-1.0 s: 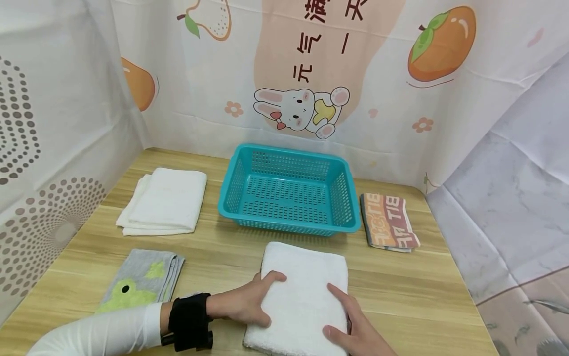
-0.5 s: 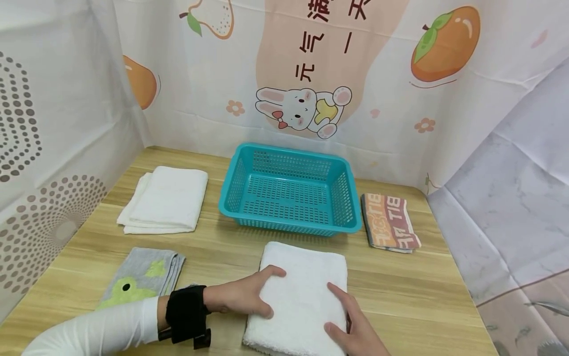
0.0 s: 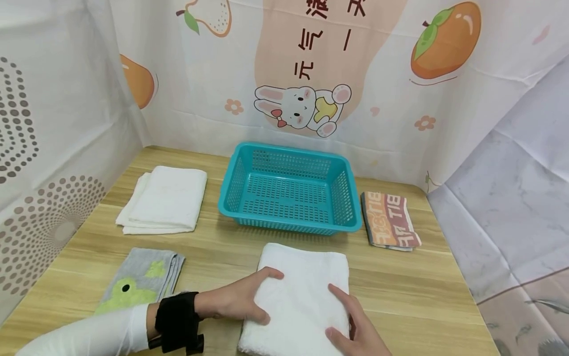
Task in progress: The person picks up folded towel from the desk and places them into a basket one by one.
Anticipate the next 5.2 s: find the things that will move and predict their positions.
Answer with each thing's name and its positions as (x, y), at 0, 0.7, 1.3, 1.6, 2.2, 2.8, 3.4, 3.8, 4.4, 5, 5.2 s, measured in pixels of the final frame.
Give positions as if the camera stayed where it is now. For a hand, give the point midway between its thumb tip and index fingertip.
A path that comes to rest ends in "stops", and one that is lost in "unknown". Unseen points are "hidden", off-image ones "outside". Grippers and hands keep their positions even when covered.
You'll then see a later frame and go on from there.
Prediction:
thick white folded towel: (298, 301) (300, 298) (305, 269) (302, 246) (299, 205) (299, 184) (296, 178) (293, 182) (292, 187) stops
left hand: (281, 302) (279, 301) (283, 262) (283, 238) (283, 197) (283, 177) (281, 184) (281, 189) (281, 197) (280, 195) (276, 191)
right hand: (332, 311) (336, 311) (344, 272) (341, 248) (334, 208) (328, 183) (323, 183) (319, 189) (312, 195) stops

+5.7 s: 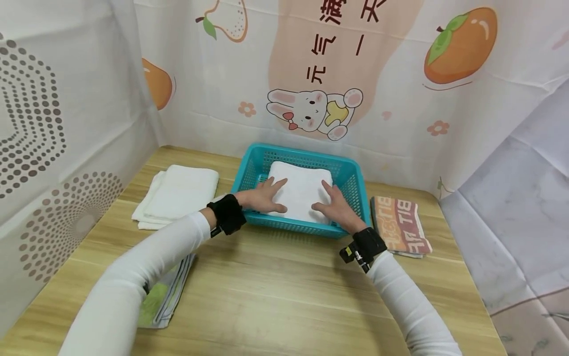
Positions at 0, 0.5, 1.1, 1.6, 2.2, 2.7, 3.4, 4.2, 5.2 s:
left hand: (291, 194) (293, 199) (291, 204) stops
right hand: (323, 193) (324, 191) (319, 197) (324, 199) (330, 209) (359, 211) (382, 204) (394, 212) (396, 216)

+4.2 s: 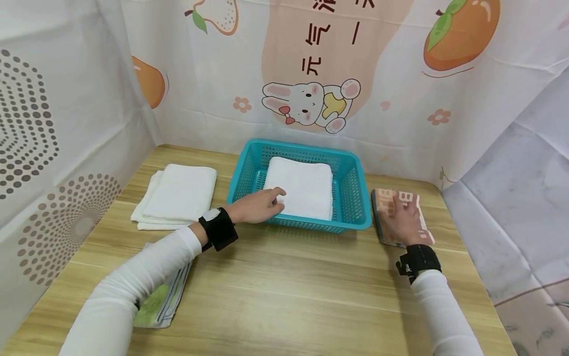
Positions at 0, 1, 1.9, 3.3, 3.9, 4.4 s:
orange and mauve lettered towel: (401, 218) (400, 218) (400, 224) (401, 234) stops
right hand: (395, 204) (397, 208) (395, 216) (394, 228) stops

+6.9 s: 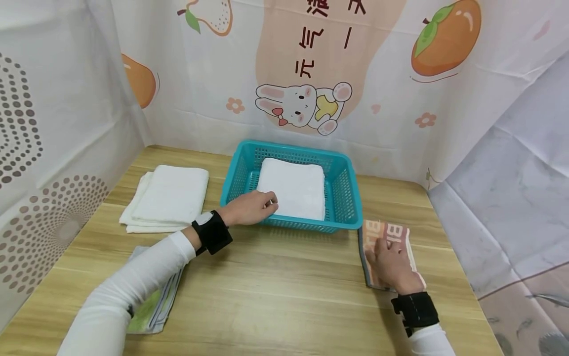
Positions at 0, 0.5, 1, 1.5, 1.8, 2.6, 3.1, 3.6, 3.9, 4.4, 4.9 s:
orange and mauve lettered towel: (389, 255) (389, 257) (390, 257) (390, 257) (390, 259) (389, 260) (390, 262) (387, 269) stops
left hand: (281, 207) (282, 211) (271, 220) (262, 247) (258, 261) stops
right hand: (381, 247) (380, 249) (381, 250) (380, 249) (380, 251) (380, 254) (381, 250) (382, 254) (386, 255) (397, 261) (394, 262)

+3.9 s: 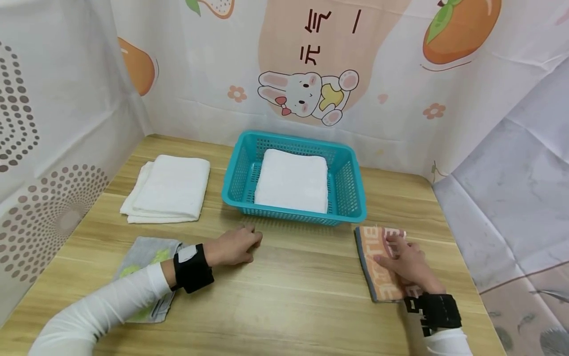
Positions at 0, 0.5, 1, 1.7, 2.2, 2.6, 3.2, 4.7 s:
orange and mauve lettered towel: (390, 264) (391, 264) (387, 265) (387, 266) (380, 273) (373, 276) (372, 272) (345, 272)
right hand: (389, 249) (399, 255) (396, 256) (393, 255) (387, 257) (384, 254) (386, 253) (358, 251)

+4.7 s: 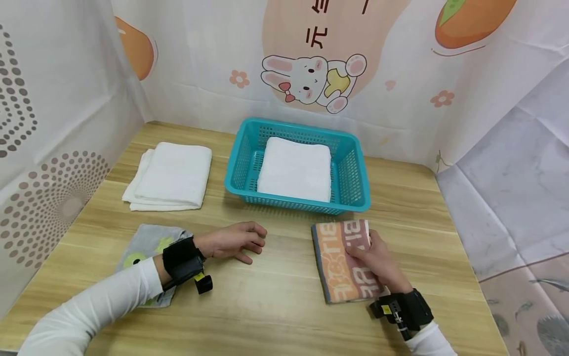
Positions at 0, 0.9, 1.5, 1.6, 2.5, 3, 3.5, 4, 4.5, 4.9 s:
orange and mauve lettered towel: (347, 260) (337, 260) (331, 259) (330, 258) (319, 257) (318, 258) (312, 258) stops
left hand: (267, 240) (271, 243) (272, 243) (272, 244) (272, 243) (273, 243) (273, 242) (278, 243) (279, 243) (280, 248)
right hand: (360, 240) (351, 239) (344, 237) (343, 237) (331, 234) (328, 235) (325, 234) (323, 235) stops

